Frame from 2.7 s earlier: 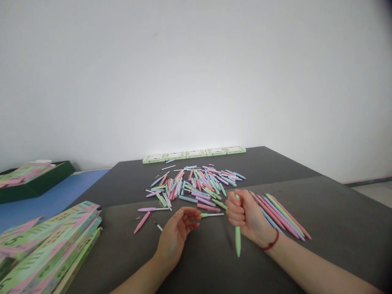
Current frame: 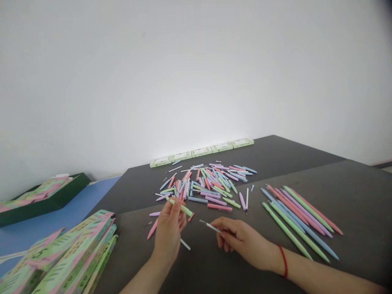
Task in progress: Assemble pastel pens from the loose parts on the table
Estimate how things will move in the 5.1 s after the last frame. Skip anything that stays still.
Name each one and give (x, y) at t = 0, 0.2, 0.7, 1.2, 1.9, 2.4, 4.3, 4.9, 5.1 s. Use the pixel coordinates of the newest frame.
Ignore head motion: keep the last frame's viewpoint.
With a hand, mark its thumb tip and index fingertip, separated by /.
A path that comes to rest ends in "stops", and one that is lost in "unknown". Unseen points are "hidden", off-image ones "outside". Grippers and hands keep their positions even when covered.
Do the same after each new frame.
green tapered pen front barrel: (182, 208) (178, 208) (176, 205) (192, 215) (196, 217) (206, 223) hidden (203, 237) (203, 237)
white ink refill: (211, 227) (212, 224) (210, 225) (212, 224) (213, 226) (220, 231) hidden (224, 232) (224, 232)
left hand: (181, 199)/(183, 209) (179, 199)/(180, 207) (179, 203)/(180, 208) (191, 206)/(193, 213) (191, 208)/(194, 217) (203, 216)/(204, 224) (226, 265)/(231, 254) (187, 216)/(192, 213) (210, 243)/(218, 246)
right hand: (220, 234)/(206, 229) (220, 233)/(208, 230) (220, 237)/(206, 229) (222, 233)/(210, 226) (223, 232)/(218, 233) (221, 232)/(211, 216) (219, 257)/(218, 257) (219, 231)/(217, 227) (236, 193)/(236, 197)

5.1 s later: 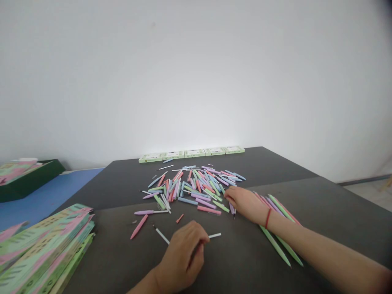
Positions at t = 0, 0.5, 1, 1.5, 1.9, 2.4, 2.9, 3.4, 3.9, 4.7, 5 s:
green pen rear barrel: hidden hidden (213, 228) (214, 244) (221, 261) (202, 232) (202, 242) (209, 252) (212, 253) hidden hidden
left hand: (200, 246)/(207, 249) (205, 256)/(214, 256) (200, 239)/(207, 215) (212, 247)/(213, 243) (225, 267)/(230, 256) (199, 219)/(194, 215) (220, 252)/(222, 253) (224, 257)/(227, 254) (226, 261)/(230, 256) unknown
right hand: (227, 197)/(225, 202) (214, 197)/(217, 196) (216, 228)/(219, 241) (219, 242)/(215, 245) (217, 248)/(212, 252) (218, 250)/(215, 252) (215, 257)/(216, 259) (224, 254)/(225, 261) (228, 245)/(226, 252) (210, 185)/(209, 182) (210, 171)/(210, 167)

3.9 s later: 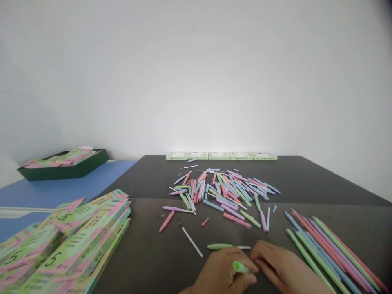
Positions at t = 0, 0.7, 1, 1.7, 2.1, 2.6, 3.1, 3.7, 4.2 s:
green pen rear barrel: (241, 268) hidden hidden hidden (233, 251) (238, 256) (244, 263) stops
small green pen clicker: hidden hidden hidden (230, 177) (245, 250) (247, 256) hidden hidden hidden
right hand: (257, 263)/(255, 270) (234, 191)/(234, 187) (235, 175)/(235, 172) (229, 179)/(227, 182) (245, 250)/(250, 257) (257, 264)/(252, 268) (253, 267)/(244, 265) (254, 276)/(240, 256) (254, 276)/(234, 248)

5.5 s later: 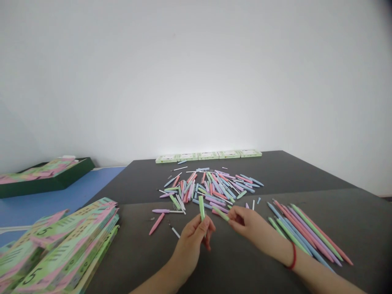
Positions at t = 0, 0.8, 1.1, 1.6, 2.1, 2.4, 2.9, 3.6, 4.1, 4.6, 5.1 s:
green tapered pen front barrel: (222, 215) (245, 193) (247, 192) (237, 204) (221, 194) (224, 200) (225, 199) (224, 206) (221, 204) (216, 208) (217, 212)
green pen rear barrel: (202, 210) (220, 226) (220, 226) (220, 220) (208, 204) (211, 203) (212, 204) (211, 207) (210, 205) (207, 207) (209, 210)
left hand: (211, 219)/(214, 232) (220, 237)/(215, 254) (220, 237)/(215, 254) (216, 226)/(215, 238) (203, 208)/(206, 217) (210, 205)/(211, 210) (209, 208)/(211, 210) (211, 210)/(212, 210) (211, 209)/(210, 208) (209, 210)/(207, 210) (211, 213)/(209, 212)
right hand: (231, 223)/(232, 227) (238, 199)/(235, 204) (240, 197)/(237, 202) (227, 214)/(225, 217) (213, 201)/(212, 203) (214, 202)/(213, 204) (220, 200)/(219, 211) (217, 206)/(216, 217) (215, 205)/(216, 217) (217, 207)/(220, 213) (218, 208)/(220, 218)

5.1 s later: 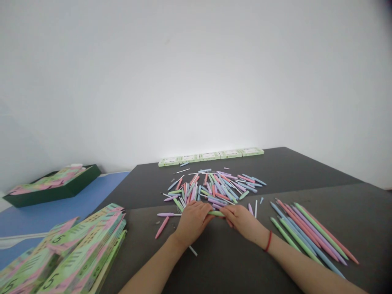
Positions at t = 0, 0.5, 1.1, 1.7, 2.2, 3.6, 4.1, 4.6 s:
green tapered pen front barrel: (220, 214) (219, 213) (222, 211) (218, 212) (219, 215) (210, 217) (209, 219) (205, 217)
green pen rear barrel: (213, 212) (211, 213) (210, 211) (209, 211) (212, 214) (190, 204) (186, 202) (179, 201)
left hand: (214, 215)/(212, 214) (215, 215)/(211, 214) (213, 213)/(209, 213) (212, 213)/(209, 214) (214, 215)/(210, 218) (187, 193)/(194, 203) (182, 191)/(189, 201) (178, 190)/(182, 198)
right hand: (221, 210)/(223, 220) (221, 213)/(223, 220) (220, 214)/(222, 214) (220, 213)/(224, 219) (221, 212)/(221, 223) (211, 222)/(217, 234) (210, 227)/(209, 231) (212, 230)/(206, 220)

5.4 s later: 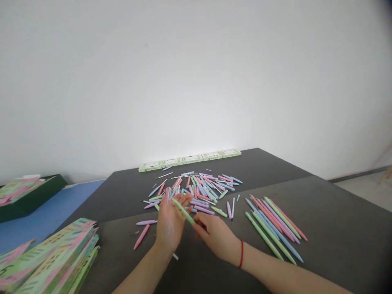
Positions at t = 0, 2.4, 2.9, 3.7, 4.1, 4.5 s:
green tapered pen front barrel: (190, 220) (253, 230) stops
green pen rear barrel: (179, 207) (232, 212) stops
pink pen rear barrel: hidden (206, 222) (206, 222) (201, 219) (195, 218) (190, 213)
left hand: (167, 196)/(180, 196) (190, 205)/(193, 208) (213, 240)/(217, 247) (192, 211)/(197, 209) (191, 209)/(198, 217) (186, 206)/(190, 210)
right hand: (196, 227)/(196, 233) (210, 203)/(211, 200) (242, 223)/(238, 224) (203, 220)/(209, 231) (205, 225)/(203, 234) (204, 234)/(203, 239)

